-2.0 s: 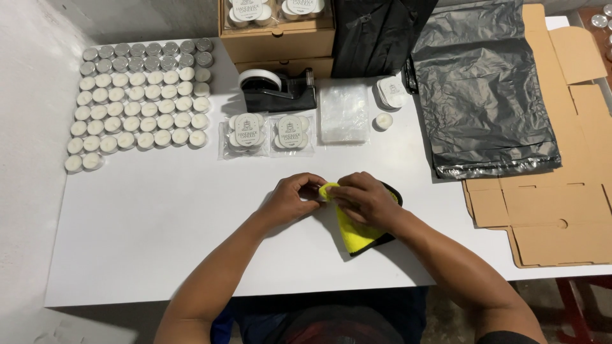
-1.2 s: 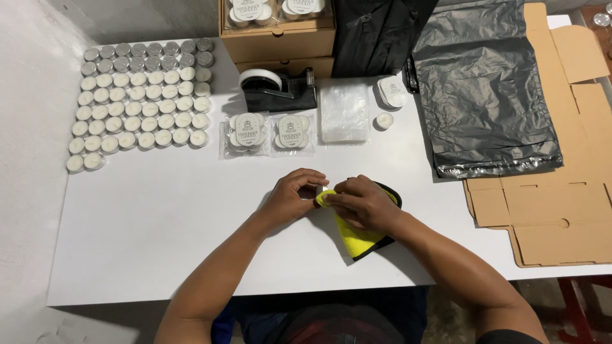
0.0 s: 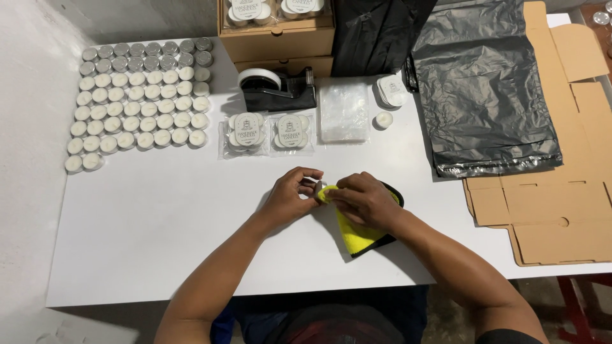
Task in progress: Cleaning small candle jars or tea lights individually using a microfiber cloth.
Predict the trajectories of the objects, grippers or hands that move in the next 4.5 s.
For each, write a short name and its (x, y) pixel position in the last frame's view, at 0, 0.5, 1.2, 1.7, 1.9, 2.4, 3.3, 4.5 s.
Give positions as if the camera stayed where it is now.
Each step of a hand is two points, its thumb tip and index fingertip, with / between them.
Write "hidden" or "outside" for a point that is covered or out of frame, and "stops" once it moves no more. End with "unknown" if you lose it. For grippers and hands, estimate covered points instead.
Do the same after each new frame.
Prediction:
yellow microfiber cloth: (361, 227) (362, 228) (362, 231) (359, 224) (363, 224) (375, 224) (462, 210) (410, 223)
white tea light in metal cup: (319, 188) (316, 192) (319, 190) (320, 194) (320, 193) (323, 187) (350, 159) (386, 141)
left hand: (325, 204)/(321, 177) (324, 202)/(324, 186) (322, 200)/(323, 182) (324, 205)/(320, 185) (324, 209)/(321, 188) (328, 208)/(326, 185) (348, 169)/(349, 153) (325, 180)/(320, 177)
right hand: (336, 201)/(328, 193) (336, 203)/(328, 194) (333, 205)/(325, 199) (337, 197)/(334, 188) (339, 196)/(336, 187) (350, 199)/(345, 192) (447, 180)/(446, 176) (389, 199)/(383, 189)

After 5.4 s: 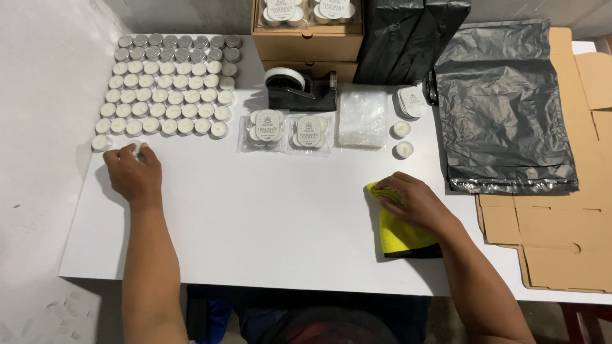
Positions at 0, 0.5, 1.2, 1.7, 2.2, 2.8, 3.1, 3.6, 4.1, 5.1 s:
yellow microfiber cloth: (404, 227) (397, 225) (382, 231) (377, 221) (369, 218) (369, 220) (370, 219) (374, 222) (367, 216) (370, 218)
white tea light in metal cup: (137, 150) (214, 166) (306, 189) (321, 176) (330, 178) (338, 178) stops
left hand: (141, 146)/(133, 147) (224, 167)/(216, 159) (323, 195)/(322, 178) (323, 188)/(328, 166) (328, 194)/(334, 172) (334, 194)/(339, 176) (334, 192)/(339, 174) stops
right hand: (381, 201)/(375, 189) (372, 201)/(365, 191) (359, 208)/(347, 198) (354, 197)/(347, 184) (349, 195)/(344, 185) (352, 191)/(345, 180) stops

